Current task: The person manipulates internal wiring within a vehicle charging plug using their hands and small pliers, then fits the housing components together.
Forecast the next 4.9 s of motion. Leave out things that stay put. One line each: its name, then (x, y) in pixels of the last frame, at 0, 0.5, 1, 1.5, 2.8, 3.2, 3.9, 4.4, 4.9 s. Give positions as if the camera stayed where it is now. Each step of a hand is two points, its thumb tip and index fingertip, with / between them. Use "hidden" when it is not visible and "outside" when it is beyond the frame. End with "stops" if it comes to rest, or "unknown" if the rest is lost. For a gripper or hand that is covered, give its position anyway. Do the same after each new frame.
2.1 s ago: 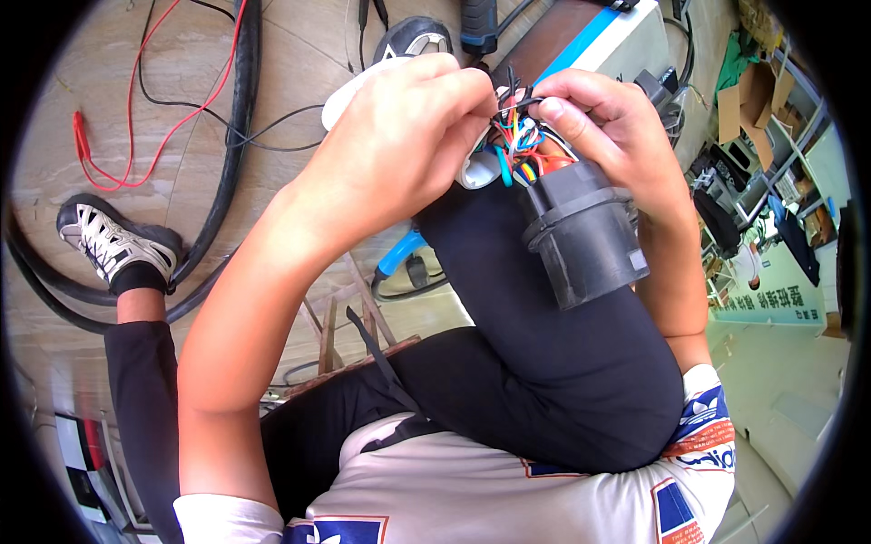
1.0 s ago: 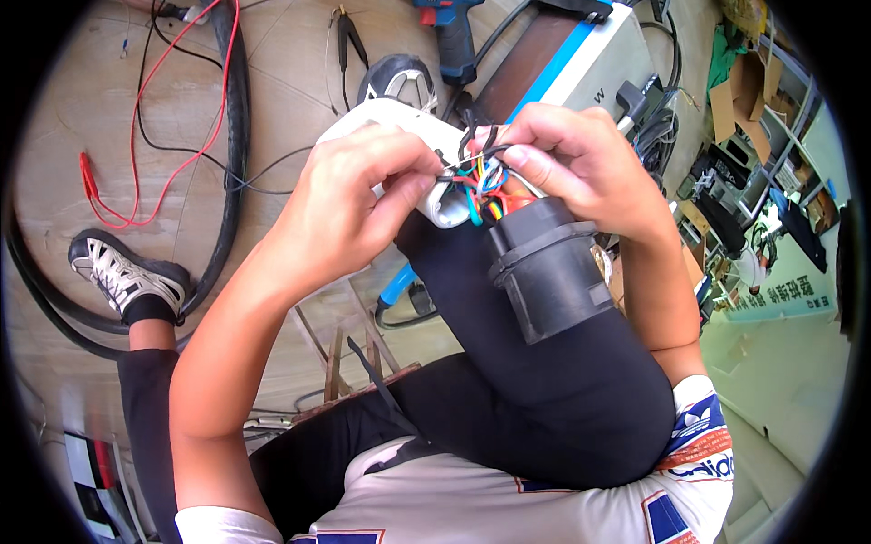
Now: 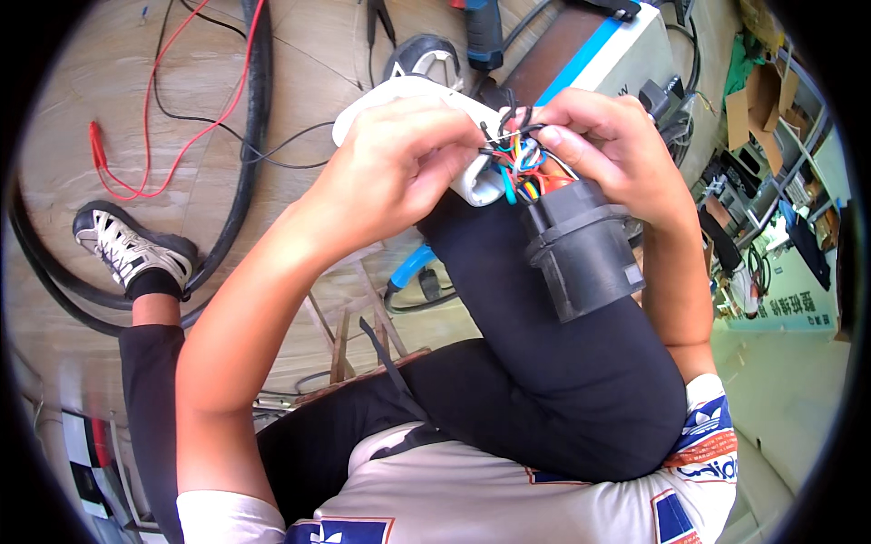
charging plug with white handle and black connector head: (538, 180) (527, 174) (516, 180) (510, 219) (520, 203) (522, 181) (522, 171) stops
black alligator clip test lead: (378, 19) (378, 19) (378, 19) (378, 19) (347, 14) (386, 118) (419, 149) (430, 151) (430, 150)
thin silver metal wire: (357, 28) (357, 28) (357, 28) (335, 13) hidden (257, 152) stops
left hand: (461, 151)/(471, 141) (474, 147)/(477, 131) (357, 46)/(334, 44) (350, 41)/(346, 42) (346, 8)/outside (424, 175)/(389, 143) (431, 182)/(422, 152) (434, 189)/(419, 170) (435, 188)/(419, 166)
right hand: (544, 132)/(540, 127) (520, 144)/(530, 125) (527, 177)/(539, 151) (540, 216)/(546, 175) (535, 186)/(511, 135) (518, 142)/(522, 131) (527, 129)/(538, 133) (526, 129)/(535, 131) (524, 130)/(532, 129)

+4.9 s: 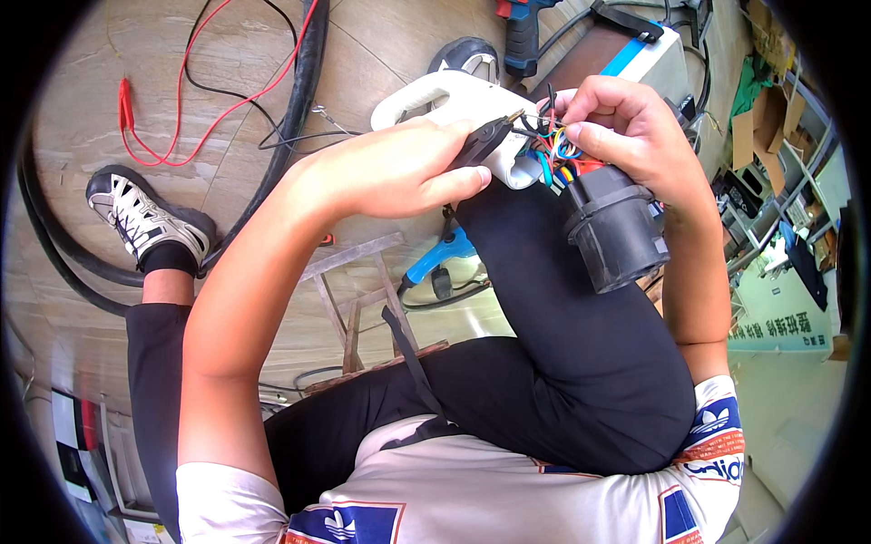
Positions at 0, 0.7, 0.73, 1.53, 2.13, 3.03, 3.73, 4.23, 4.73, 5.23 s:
charging plug with white handle and black connector head: (563, 166) (549, 156) (547, 152) (547, 153) (549, 158) (539, 164) (538, 166) (560, 173) (561, 165) (564, 166)
black alligator clip test lead: (483, 141) (458, 109) (458, 109) (458, 109) (458, 109) (458, 109) (458, 109) (477, 146) hidden hidden
red alligator clip test lead: (125, 103) (125, 103) (125, 103) (125, 88) (116, 79) stops
left hand: (484, 178)/(465, 158) (183, 42)/(167, 48) (161, 54)/(144, 62) (140, 100)/(121, 109) (150, 66)/(113, 73) (414, 1)/outside (430, 31)/(421, 7) (496, 161)/(484, 139) (508, 139)/(501, 129) (514, 135)/(512, 122)
right hand: (569, 131)/(574, 131) (567, 150)/(532, 77) (568, 149)/(532, 77) (575, 147)/(535, 84) (573, 152)/(534, 88) (548, 156)/(510, 76) (555, 151)/(517, 71) (572, 139)/(585, 113) (577, 137)/(569, 123) (577, 130)/(573, 130)

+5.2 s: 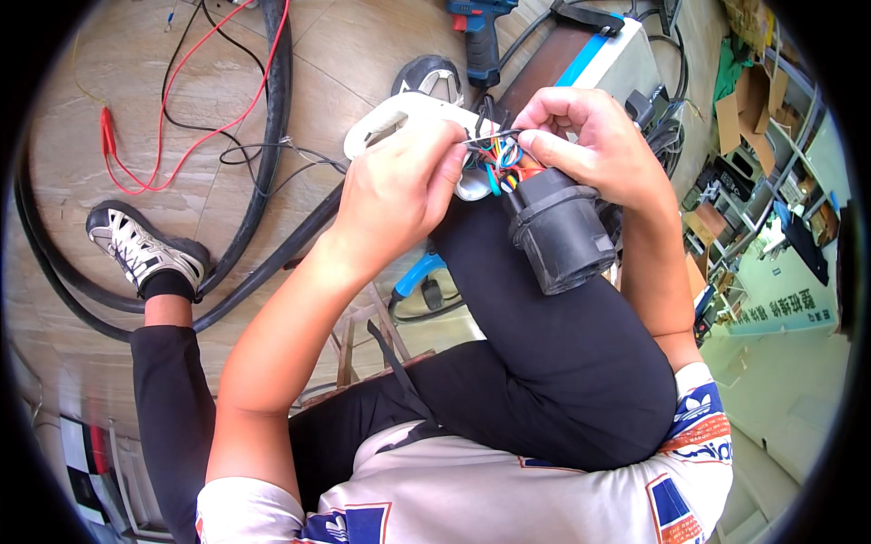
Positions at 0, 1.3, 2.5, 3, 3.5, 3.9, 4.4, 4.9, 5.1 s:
thin silver metal wire: (302, 151) (302, 151) (302, 151) (302, 151) (318, 149) (331, 148) (331, 150) (316, 150) (313, 149)
left hand: (462, 153)/(458, 141) (460, 174)/(476, 147) (472, 165)/(469, 150) (428, 169)/(435, 151) (347, 66)/(340, 41) (470, 155)/(478, 136) (468, 160)/(461, 153) (461, 143)/(458, 139) (459, 136)/(457, 134)
right hand: (523, 140)/(523, 140) (522, 145)/(533, 142) (516, 145)/(516, 141) (519, 152)/(528, 149) (520, 151)/(518, 149) (521, 145)/(514, 142) (517, 142)/(513, 141) (508, 126)/(506, 129) (505, 116)/(504, 123)

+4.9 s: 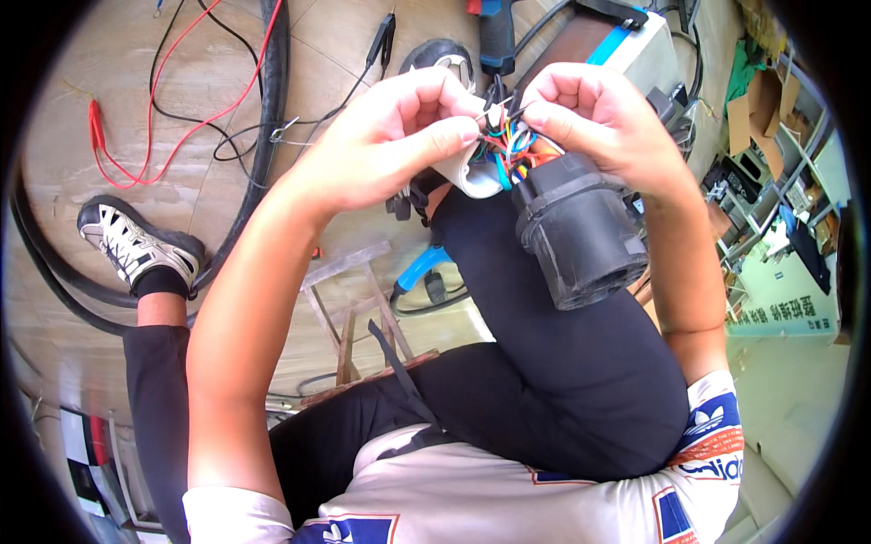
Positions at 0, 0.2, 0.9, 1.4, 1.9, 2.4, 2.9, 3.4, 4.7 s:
thin silver metal wire: (306, 143) (302, 142) (309, 147) (311, 153) (310, 154) (308, 155) (305, 157) (306, 154) (300, 159)
left hand: (476, 135)/(472, 131) (474, 127)/(471, 124) (469, 123)/(470, 122) (463, 123)/(461, 121) (463, 126)/(465, 123) (463, 128)/(458, 127) (468, 129)/(469, 124) (469, 133)/(473, 123) (477, 121)/(473, 125)
right hand: (529, 118)/(525, 122) (526, 107)/(523, 115) (517, 110)/(506, 110) (513, 118)/(503, 116) (514, 119)/(507, 117) (515, 122)/(505, 119) (514, 123)/(506, 119) (513, 124)/(507, 123) (520, 121)/(506, 115)

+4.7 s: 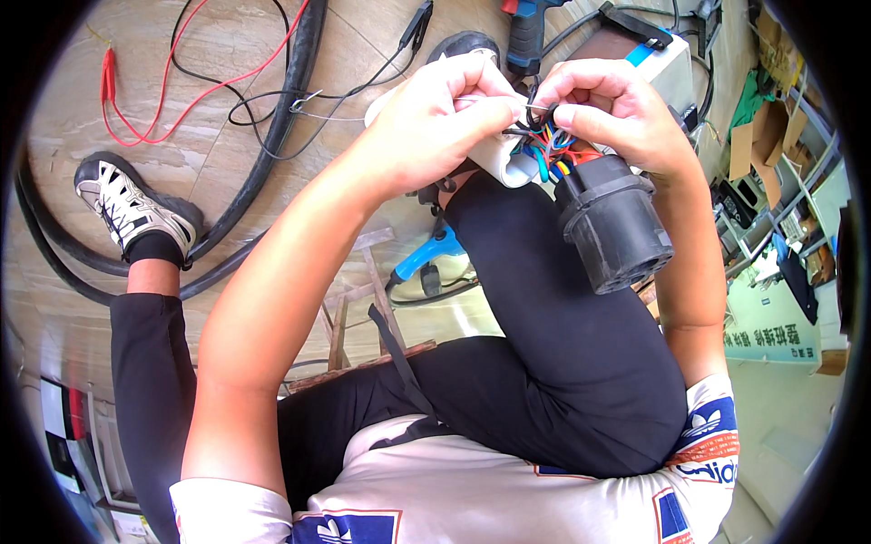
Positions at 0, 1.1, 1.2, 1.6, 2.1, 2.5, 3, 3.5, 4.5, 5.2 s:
charging plug with white handle and black connector head: (561, 160) (564, 161) (565, 163) (566, 166) (565, 167) (565, 167) (562, 165) (556, 161) (541, 152) (544, 138)
thin silver metal wire: (347, 120) (346, 118) (348, 118) (355, 118) (354, 120) (362, 120) (347, 117) (313, 86) hidden (499, 57)
left hand: (515, 113)/(508, 117) (514, 100)/(509, 104) (514, 101)/(508, 104) (514, 103)/(508, 106) (515, 103)/(511, 107) (511, 105)/(512, 108) (523, 114)/(522, 110) (445, 44)/(432, 41) (381, 73)/(349, 71) (484, 69)/(474, 62)
right hand: (555, 119)/(542, 112) (552, 127)/(543, 99) (555, 124)/(545, 97) (568, 119)/(558, 96) (571, 123)/(566, 111) (579, 131)/(571, 117) (556, 128)/(549, 108) (536, 103)/(539, 113) (524, 63)/(520, 70) (516, 61)/(504, 60)

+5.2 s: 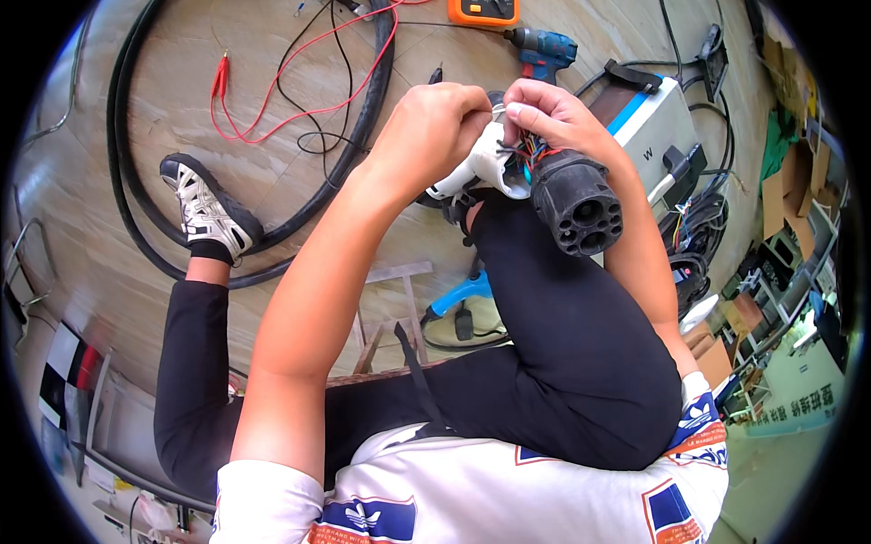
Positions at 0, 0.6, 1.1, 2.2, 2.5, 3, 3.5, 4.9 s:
charging plug with white handle and black connector head: (536, 169) (543, 164) (552, 168) (561, 176) (560, 175) (556, 173) (564, 175) (559, 167)
thin silver metal wire: (498, 109) (397, 151) (396, 151) (395, 151) (396, 149) (390, 150) (391, 151) (397, 143)
left hand: (486, 117)/(481, 113) (486, 131)/(492, 126) (503, 142)/(512, 139) (517, 154)/(511, 146) (514, 154)/(507, 152) (508, 157)/(501, 156) (513, 155)/(505, 153) (529, 153)/(522, 145)
right hand: (510, 110)/(504, 112) (534, 119)/(522, 113) (549, 123)/(555, 125) (565, 114)/(554, 120) (563, 120)/(555, 119) (552, 111)/(548, 115) stops

